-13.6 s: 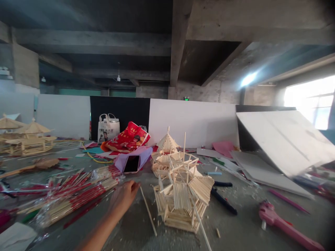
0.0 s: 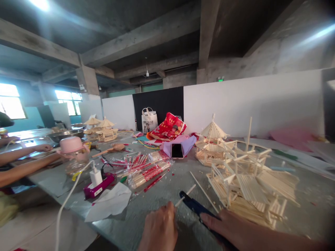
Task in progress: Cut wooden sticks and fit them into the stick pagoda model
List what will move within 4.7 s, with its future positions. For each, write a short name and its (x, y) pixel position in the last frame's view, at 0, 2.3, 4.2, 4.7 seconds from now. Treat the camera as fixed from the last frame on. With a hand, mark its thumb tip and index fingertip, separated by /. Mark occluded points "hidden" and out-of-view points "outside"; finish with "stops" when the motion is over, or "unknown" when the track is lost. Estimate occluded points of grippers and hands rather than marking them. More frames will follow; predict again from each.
long wooden stick: (176, 204) (177, 203) (182, 203) (182, 208)
dark blue cutting pliers: hidden (201, 209) hidden (216, 231)

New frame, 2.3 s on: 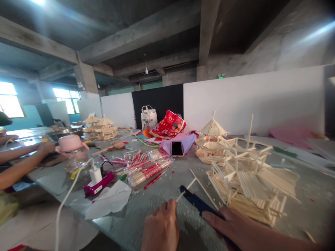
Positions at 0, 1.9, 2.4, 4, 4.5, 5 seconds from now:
long wooden stick: (177, 200) (182, 201) (182, 205) (178, 201) (175, 184) (179, 196)
dark blue cutting pliers: (202, 206) hidden (216, 227) (212, 219) (222, 220) hidden
left hand: (170, 209)/(175, 212) (173, 206)/(177, 211) (170, 212)/(176, 211) (173, 204)/(174, 211) (170, 184)/(168, 188) outside

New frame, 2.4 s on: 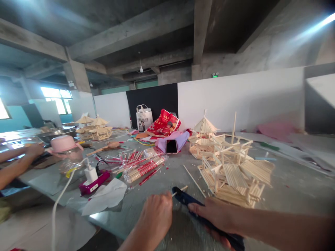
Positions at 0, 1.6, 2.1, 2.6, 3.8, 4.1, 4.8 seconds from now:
long wooden stick: (173, 195) (169, 192) (167, 178) (170, 187) stops
dark blue cutting pliers: (202, 212) (198, 205) (207, 205) hidden (314, 191) stops
short wooden stick piece: hidden hidden hidden (275, 220) (275, 219) (262, 202) (257, 192)
left hand: (163, 203)/(169, 202) (165, 196)/(167, 202) (163, 179)/(162, 183) (255, 228)/(254, 230) (264, 207)/(261, 215) (275, 210)/(278, 226) (263, 195)/(269, 207)
right hand: (192, 202)/(208, 228) (185, 199)/(206, 220) (199, 193)/(209, 221) unknown

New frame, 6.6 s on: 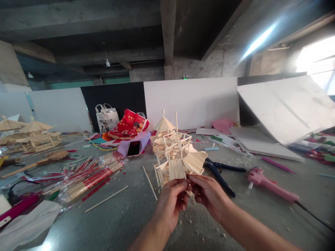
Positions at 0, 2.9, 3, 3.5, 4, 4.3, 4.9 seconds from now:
short wooden stick piece: (186, 178) hidden (180, 206) (191, 190) (187, 188) (185, 180) (185, 176)
right hand: (189, 176)/(190, 182) (213, 163)/(220, 167) (213, 164)/(220, 174) (194, 196)/(194, 208) (187, 179)/(191, 190) (187, 176)/(193, 187) (187, 174)/(195, 186)

